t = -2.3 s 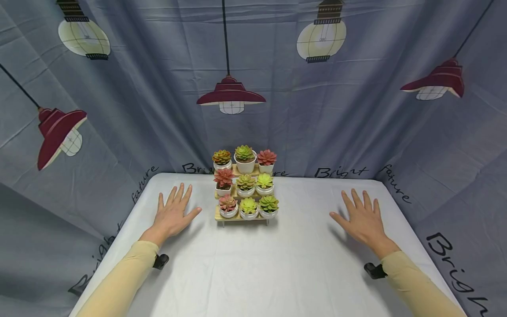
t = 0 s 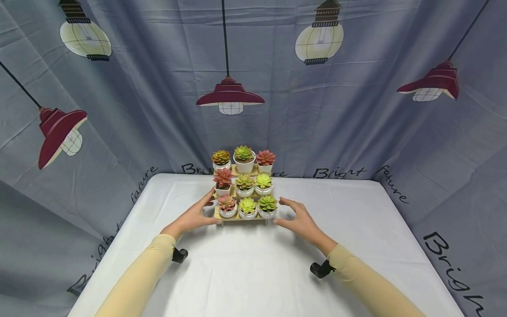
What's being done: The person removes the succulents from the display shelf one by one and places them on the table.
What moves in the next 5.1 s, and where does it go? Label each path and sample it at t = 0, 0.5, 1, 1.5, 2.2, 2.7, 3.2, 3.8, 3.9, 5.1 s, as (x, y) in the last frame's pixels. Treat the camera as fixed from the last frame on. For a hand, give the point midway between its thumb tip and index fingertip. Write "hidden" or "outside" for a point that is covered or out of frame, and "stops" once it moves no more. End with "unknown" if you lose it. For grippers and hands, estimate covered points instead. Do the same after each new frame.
green succulent in round white pot: (268, 207) (268, 207) (268, 207) (268, 207) (268, 207) (267, 206) (267, 206) (268, 206) (269, 206) (295, 196)
right hand: (282, 209) (277, 208) (275, 209) (273, 210) (272, 210) (272, 209) (272, 210) (273, 210) (273, 210) (302, 199)

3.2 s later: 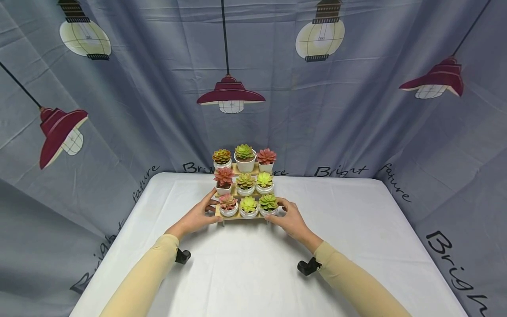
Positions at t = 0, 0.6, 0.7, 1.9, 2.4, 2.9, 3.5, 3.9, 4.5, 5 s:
green succulent in round white pot: (268, 205) (269, 205) (269, 205) (297, 195) (303, 193) stops
right hand: (273, 209) (274, 209) (274, 209) (303, 198) (308, 196) (312, 192) stops

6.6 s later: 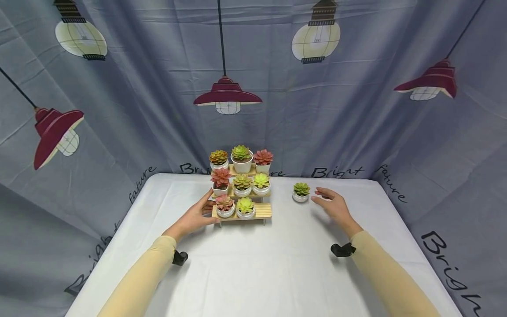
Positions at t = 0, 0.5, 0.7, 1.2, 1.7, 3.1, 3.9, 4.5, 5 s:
right hand: (320, 193) (307, 194) (303, 197) (285, 204) (272, 210) (258, 211) (253, 211) stops

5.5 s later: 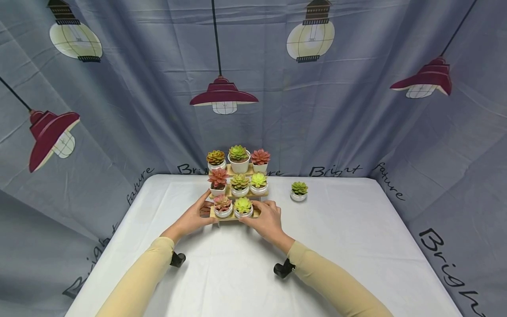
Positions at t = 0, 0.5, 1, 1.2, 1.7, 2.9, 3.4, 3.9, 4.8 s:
yellow-green succulent in round white pot: (243, 208) (244, 209) (249, 212) (253, 212) (268, 209) (317, 187) (324, 187) (328, 187) (328, 187)
right hand: (249, 211) (250, 212) (254, 215) (258, 215) (275, 212) (323, 189) (332, 189) (336, 190) (336, 190)

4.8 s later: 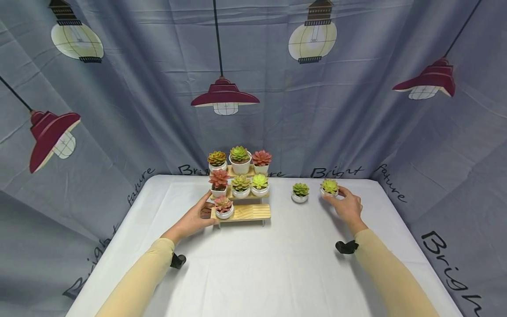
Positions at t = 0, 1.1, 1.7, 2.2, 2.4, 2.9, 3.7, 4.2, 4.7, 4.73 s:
right hand: (338, 191) (336, 195) (335, 196) (334, 196) (334, 196) (334, 197) (341, 198) (350, 195) (335, 190) (333, 190)

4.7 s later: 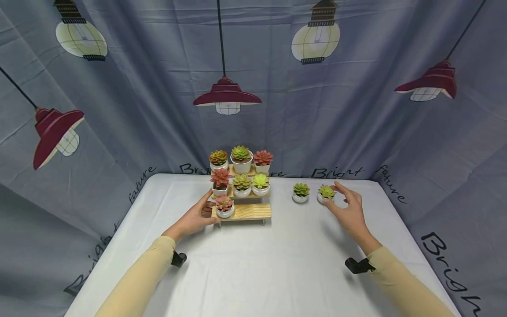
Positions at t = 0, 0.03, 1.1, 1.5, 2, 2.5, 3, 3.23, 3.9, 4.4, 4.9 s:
right hand: (336, 191) (334, 191) (278, 206) (253, 215) (238, 214) (232, 211) (231, 210) (230, 209) (230, 209) (230, 212) (233, 217)

